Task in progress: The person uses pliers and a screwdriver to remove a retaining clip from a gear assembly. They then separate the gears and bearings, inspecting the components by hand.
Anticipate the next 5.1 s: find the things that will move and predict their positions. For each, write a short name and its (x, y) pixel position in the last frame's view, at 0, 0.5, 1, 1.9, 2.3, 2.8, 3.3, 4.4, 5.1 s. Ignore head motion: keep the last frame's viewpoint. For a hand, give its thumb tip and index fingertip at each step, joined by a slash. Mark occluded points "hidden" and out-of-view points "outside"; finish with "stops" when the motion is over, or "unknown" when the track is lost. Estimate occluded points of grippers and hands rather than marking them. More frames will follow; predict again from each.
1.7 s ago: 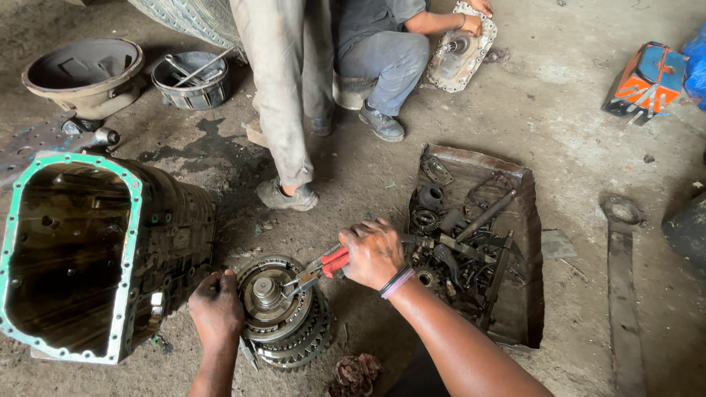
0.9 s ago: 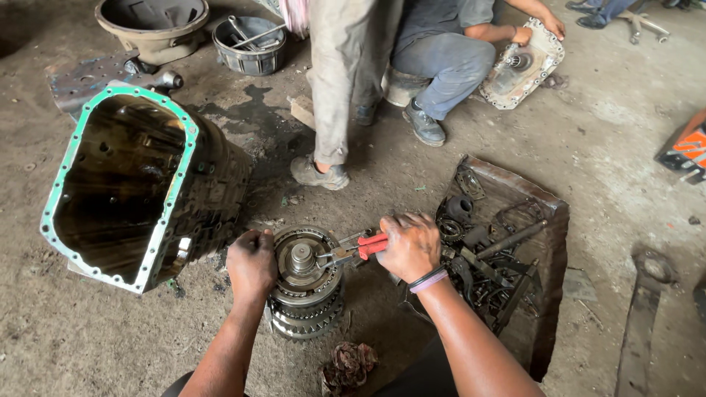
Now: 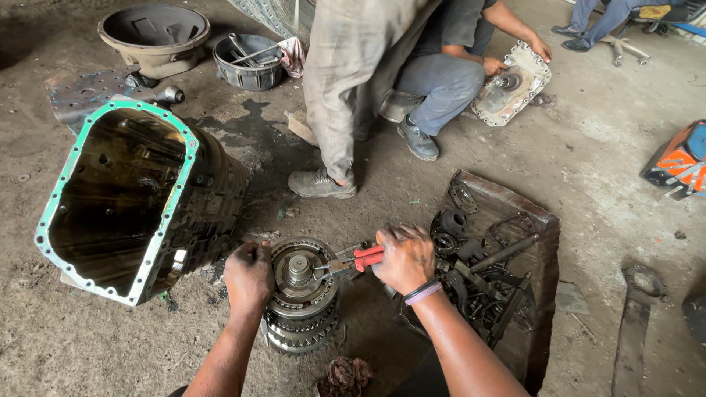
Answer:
red-handled pliers: (354, 261) (356, 255) (359, 250) (360, 244) (361, 245) (361, 243) (361, 244) (359, 250) (357, 258)
left hand: (265, 243)/(259, 247) (266, 239)/(262, 244) (267, 233)/(265, 240) (266, 229)/(266, 234) (265, 229)/(264, 233) (264, 228)/(264, 230) (264, 228)/(264, 231) (262, 229)/(261, 231) (264, 216)/(263, 234)
right hand: (384, 251)/(384, 245) (382, 246)/(383, 241) (382, 241)/(383, 233) (378, 237)/(382, 230) (377, 236)/(382, 230) (375, 234)/(382, 229) (372, 235)/(381, 231) (373, 245)/(377, 236) (373, 265)/(378, 250)

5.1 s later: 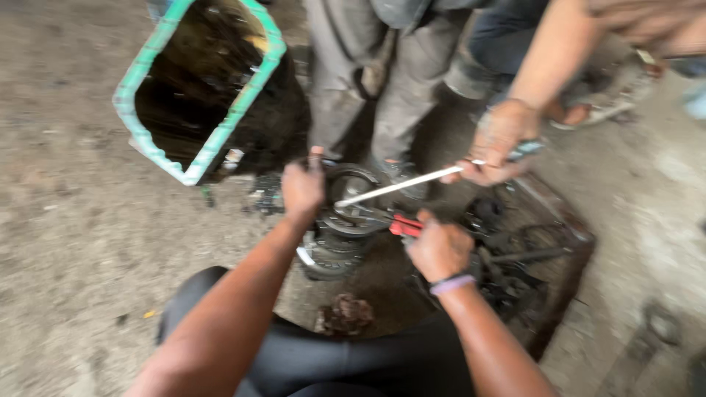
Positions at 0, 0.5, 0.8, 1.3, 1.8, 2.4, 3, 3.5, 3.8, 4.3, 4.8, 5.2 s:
red-handled pliers: (397, 224) (417, 234) (427, 240) (443, 248) (401, 289) (401, 301) (400, 313) (400, 313) (400, 313) (400, 313) (400, 313) hidden
round steel synchronizer hub: (352, 198) (352, 198) (352, 198) (352, 198) (352, 198) (352, 198) (352, 198) (352, 198) (352, 198) (387, 170) (436, 171) (422, 247)
left hand: (323, 152)/(315, 171) (375, 158)/(364, 174) (370, 162)/(360, 170) (356, 163)/(332, 170) (330, 148)/(316, 151) (321, 143)/(316, 150) (338, 266)/(325, 268) (301, 193)/(303, 191) (316, 147)/(336, 151) (352, 156)/(360, 143) (393, 146)/(394, 125) (383, 216)/(391, 222)
right hand: (414, 235)/(423, 222) (354, 213)/(358, 200) (336, 214)/(343, 198) (394, 249)/(404, 234) (407, 302)/(414, 292) (357, 287)/(360, 277) (336, 314)/(329, 288) (373, 300)/(375, 298) (418, 189)/(412, 177) (411, 166)/(409, 147) (450, 159)/(423, 152) (447, 235)/(430, 223)

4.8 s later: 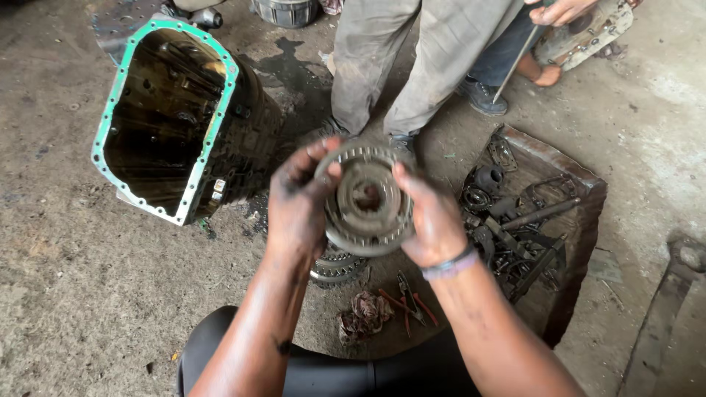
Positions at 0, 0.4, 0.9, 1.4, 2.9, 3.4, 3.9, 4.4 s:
round steel synchronizer hub: (367, 197) (385, 267) (398, 280) (395, 279) (421, 290) (419, 274) (418, 299) (417, 297)
left hand: (338, 163)/(336, 140) (350, 232)/(362, 233) (362, 249)/(376, 252) (365, 249)/(377, 247) (424, 344)/(435, 299) (429, 284)/(413, 265) (411, 302)/(405, 286) (405, 306)/(397, 291)
right hand: (399, 163)/(373, 159) (417, 237)/(399, 226) (444, 250)/(419, 237) (451, 239)/(419, 234) (478, 225)/(423, 226) (457, 265)/(411, 260) (449, 269)/(404, 264) (443, 272)/(402, 263)

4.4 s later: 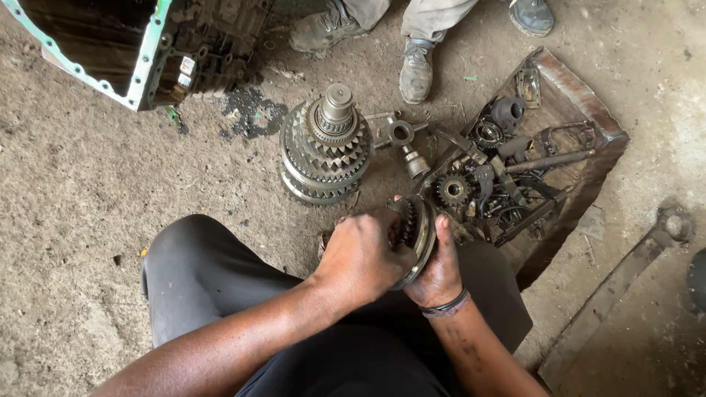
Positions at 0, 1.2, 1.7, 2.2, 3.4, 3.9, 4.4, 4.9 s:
round steel synchronizer hub: (414, 240) (433, 251) (438, 254) (445, 252) (398, 236) (394, 234) (402, 235) (402, 234)
dark toothed gear ring: (404, 226) (328, 207) (333, 208) (333, 211) (336, 229) (331, 229) (343, 216) (339, 218)
left hand: (401, 250)/(394, 232) (308, 197)/(313, 185) (320, 196)/(323, 185) (329, 200)/(320, 186) (343, 208)/(338, 199) (338, 201)/(337, 194) (344, 201)/(342, 192) (344, 195)/(343, 191)
right hand: (447, 217)/(400, 201) (492, 215)/(392, 207) (493, 210)/(386, 204) (505, 211)/(398, 200) (440, 234)/(439, 215) (442, 233)/(446, 212) (455, 236)/(460, 212) (444, 234)/(448, 209)

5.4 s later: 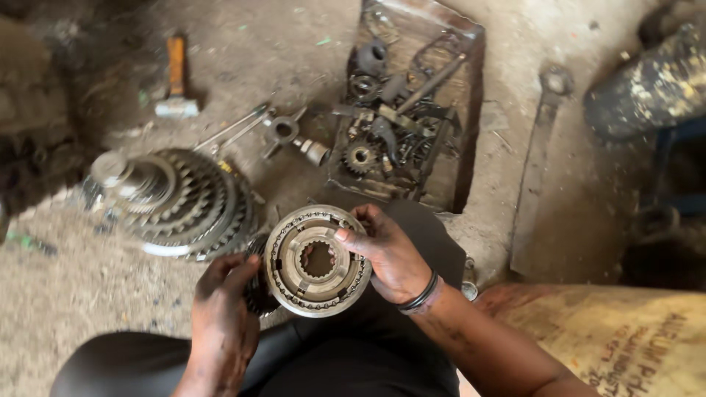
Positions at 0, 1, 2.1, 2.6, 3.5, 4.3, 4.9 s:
round steel synchronizer hub: (319, 260) (462, 171) (433, 186) (433, 186) hidden hidden hidden
dark toothed gear ring: (259, 276) (238, 287) (237, 181) (245, 190) (252, 252) (235, 289) (216, 322)
left hand: (249, 260)/(253, 258) (238, 285)/(243, 284) (232, 210)/(210, 189) (234, 207)/(217, 171) (204, 231)/(233, 184) (196, 279)/(209, 215) (164, 368)/(186, 233)
right hand: (343, 230)/(344, 218) (472, 158)/(490, 160) (285, 194)/(246, 112) (249, 238)/(237, 132) (254, 285)/(237, 217) (261, 337)/(232, 242) (249, 389)/(235, 221)

